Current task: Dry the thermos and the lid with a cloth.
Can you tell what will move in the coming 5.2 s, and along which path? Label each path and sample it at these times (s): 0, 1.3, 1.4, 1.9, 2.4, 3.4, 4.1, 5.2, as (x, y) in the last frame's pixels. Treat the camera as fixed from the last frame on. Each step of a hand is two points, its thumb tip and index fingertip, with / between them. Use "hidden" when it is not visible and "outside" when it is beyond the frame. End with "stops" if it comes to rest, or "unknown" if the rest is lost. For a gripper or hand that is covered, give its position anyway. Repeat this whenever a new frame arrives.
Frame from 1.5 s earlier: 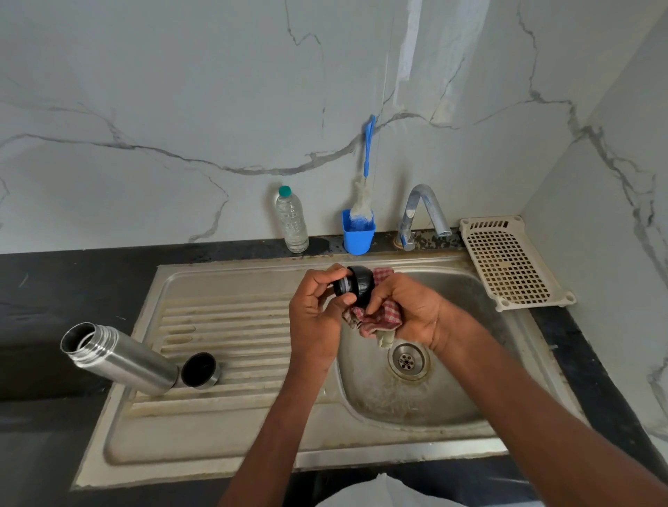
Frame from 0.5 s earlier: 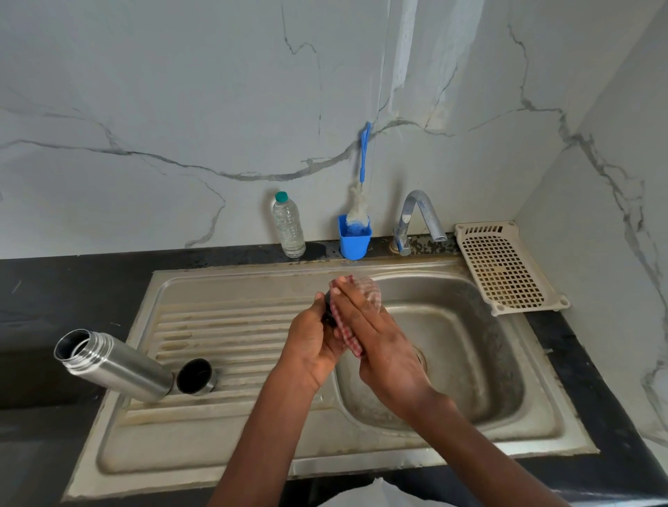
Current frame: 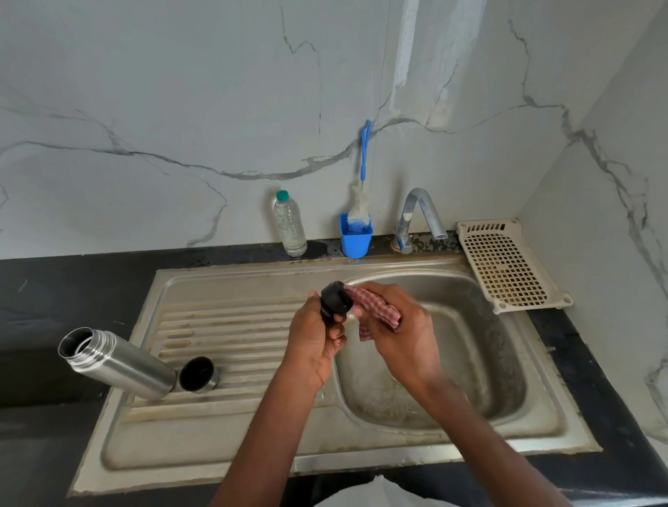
black thermos stopper lid: (335, 301) (334, 305) (341, 307) (330, 306) (344, 314) (352, 276) hidden (390, 289)
red checkered cloth: (373, 308) (368, 315) (375, 303) (364, 311) (384, 309) (394, 259) (363, 297) (412, 299)
left hand: (316, 294)/(340, 302) (329, 300)/(343, 312) (334, 300)/(346, 314) (335, 305)/(340, 317) (342, 318)/(351, 328) (335, 257)/(338, 281) (340, 264)/(344, 291) (396, 290)/(385, 277)
right hand: (359, 312)/(356, 290) (366, 312)/(354, 295) (369, 297)/(360, 284) (355, 317)/(347, 303) (370, 311)/(368, 305) (365, 252)/(361, 248) (356, 288)/(345, 269) (407, 255)/(393, 283)

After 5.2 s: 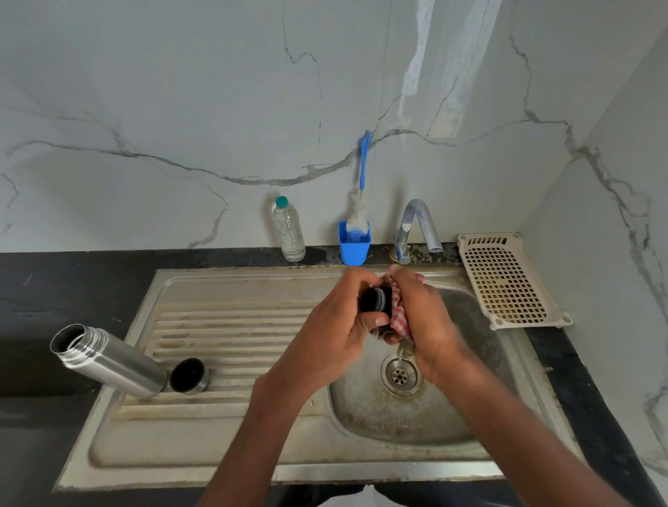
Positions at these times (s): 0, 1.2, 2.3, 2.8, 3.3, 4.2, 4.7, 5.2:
black thermos stopper lid: (376, 301) (357, 298) (360, 290) (323, 284) (300, 295) (260, 313) (253, 318) (246, 322)
red checkered cloth: (399, 312) (405, 296) (386, 291) (383, 350) (345, 337) (318, 332) (281, 342) (279, 351)
left hand: (382, 303)/(372, 288) (349, 293)/(358, 296) (361, 294)/(362, 284) (324, 293)/(313, 282) (332, 322)/(329, 319) (254, 318)/(250, 317) (267, 328)/(282, 329) (236, 341)/(221, 323)
right hand: (396, 267)/(381, 295) (417, 263)/(395, 268) (369, 259)/(355, 261) (392, 290)/(362, 318) (323, 322)/(317, 301) (325, 291)/(298, 300) (277, 302)/(268, 306) (280, 313)/(264, 330)

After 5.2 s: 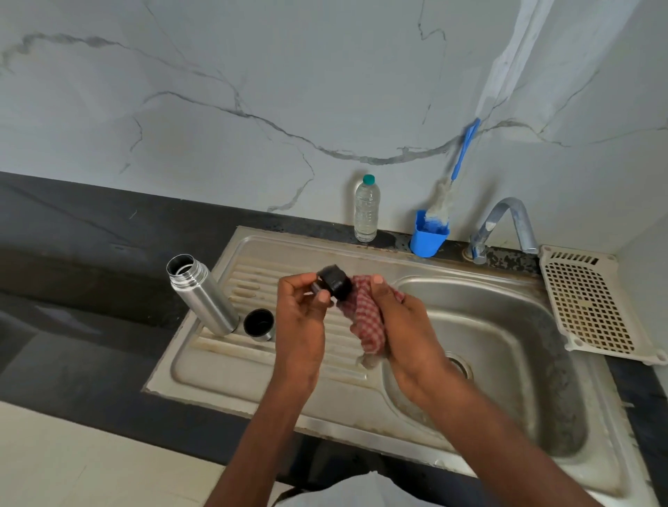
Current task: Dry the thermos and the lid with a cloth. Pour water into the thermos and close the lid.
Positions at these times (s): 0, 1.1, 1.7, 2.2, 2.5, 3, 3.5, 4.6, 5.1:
black thermos stopper lid: (333, 282) (312, 331) stops
red checkered cloth: (367, 314) (358, 352) (391, 343) (435, 347) (452, 346) (512, 352) (587, 317) (596, 322) (596, 322)
left hand: (323, 297)/(312, 278) (316, 344)/(310, 323) (377, 317)/(376, 332) (414, 348)/(409, 347) (462, 358)/(453, 317) (517, 349)/(521, 343) (574, 316)/(581, 302) (403, 365)/(384, 329) (360, 357)/(356, 332)
right hand: (375, 278)/(354, 291) (356, 335)/(354, 338) (401, 330)/(397, 332) (461, 335)/(461, 324) (483, 330)/(487, 312) (540, 361)/(542, 345) (623, 322)/(633, 303) (452, 366)/(445, 356) (407, 368)/(401, 347)

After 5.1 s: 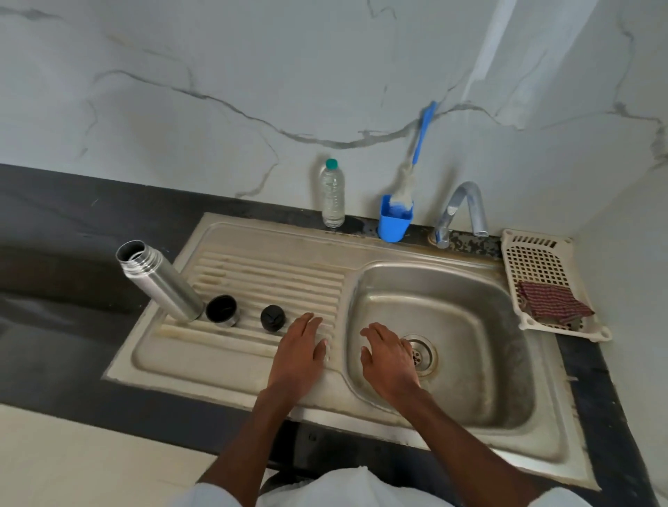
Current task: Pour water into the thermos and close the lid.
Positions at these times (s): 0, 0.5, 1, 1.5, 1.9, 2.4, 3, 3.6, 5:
clear plastic water bottle: (332, 195) (332, 195) (332, 195) (335, 196) (358, 256) (390, 343) (325, 345) (302, 341) (344, 279)
teal bottle cap: (332, 164) (332, 164) (332, 164) (339, 168) (372, 202) (364, 280) (311, 335) (272, 376) (267, 375)
stainless steel thermos: (161, 281) (161, 281) (161, 281) (161, 281) (161, 281) (161, 281) (161, 281) (161, 281) (250, 221)
left hand: (322, 340)/(318, 316) (304, 288)/(301, 258) (317, 271)/(298, 244) (317, 271)/(299, 245) (327, 224)/(329, 225) (356, 276)/(368, 269) (305, 317)/(300, 320) (276, 363)/(270, 371) (272, 222)/(240, 196)
right hand: (366, 350)/(362, 330) (339, 287)/(341, 267) (317, 217)/(347, 198) (322, 204)/(339, 201) (349, 247)/(346, 255) (378, 313)/(354, 346) (321, 377)/(333, 343) (286, 370)/(303, 341) (314, 278)/(343, 262)

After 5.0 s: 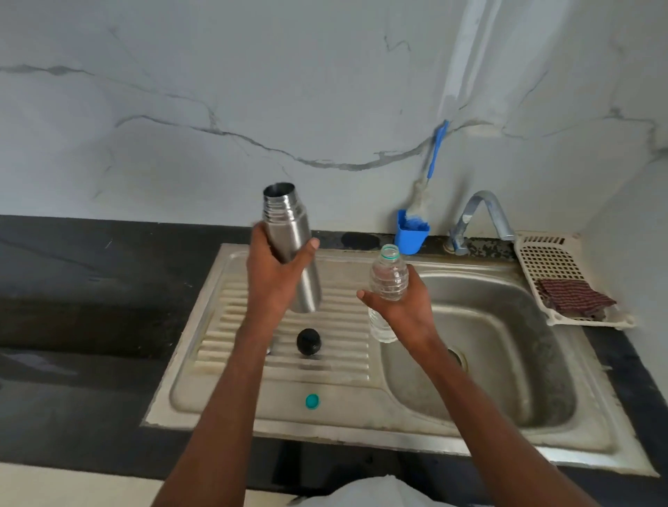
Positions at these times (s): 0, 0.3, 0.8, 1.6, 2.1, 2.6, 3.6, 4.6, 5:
clear plastic water bottle: (387, 294) (476, 303) (516, 264) (519, 242) (521, 240) (527, 235) (538, 228) stops
stainless steel thermos: (291, 247) (399, 295) (432, 285) (434, 274) (432, 271) (435, 269) (439, 267) stops
left hand: (316, 246)/(283, 223) (423, 307)/(399, 280) (453, 305)/(434, 275) (452, 293)/(433, 265) (452, 291)/(431, 264) (454, 290)/(433, 262) stops
right hand: (359, 296)/(384, 277) (450, 302)/(473, 283) (504, 285)/(507, 246) (513, 264)/(512, 220) (514, 262)/(512, 218) (519, 258)/(517, 214) (526, 253)/(524, 209) (531, 251)/(517, 206) (531, 251)/(515, 206)

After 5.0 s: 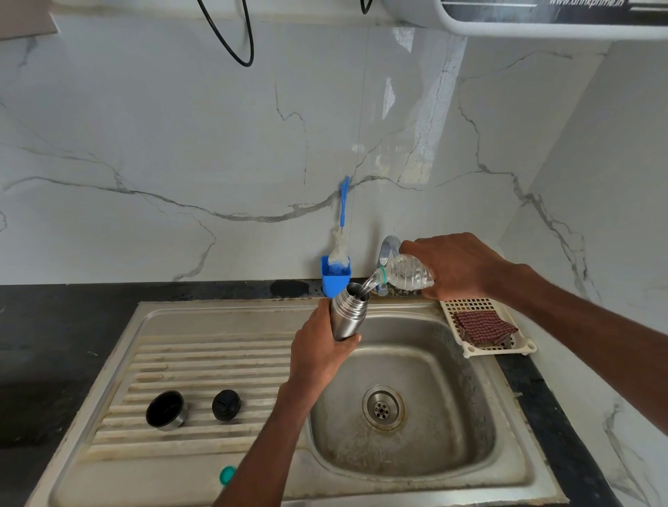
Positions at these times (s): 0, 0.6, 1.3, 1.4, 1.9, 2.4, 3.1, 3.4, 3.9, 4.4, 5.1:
clear plastic water bottle: (417, 272) (420, 268) (423, 260) (423, 260) (422, 258) (405, 252) (318, 280) (260, 353) (230, 344) (220, 354) (264, 426)
stainless steel thermos: (348, 317) (350, 321) (351, 322) (352, 322) (356, 322) (354, 324) (272, 329) (190, 330) (152, 341) stops
left hand: (362, 337)/(342, 308) (363, 340)/(342, 312) (362, 341)/(341, 314) (363, 342)/(342, 314) (368, 343)/(347, 316) (368, 344)/(346, 320) (288, 335)/(261, 317) (210, 330)/(177, 318) (173, 339)/(139, 327) (140, 354)/(105, 351) (234, 478)/(232, 472)
right hand: (417, 293)/(399, 252) (419, 289)/(400, 249) (430, 283)/(402, 245) (432, 283)/(401, 247) (442, 268)/(399, 243) (416, 265)/(376, 250) (306, 308)/(316, 274) (230, 359)/(258, 338) (204, 354)/(230, 337) (200, 374)/(227, 338) (252, 453)/(267, 408)

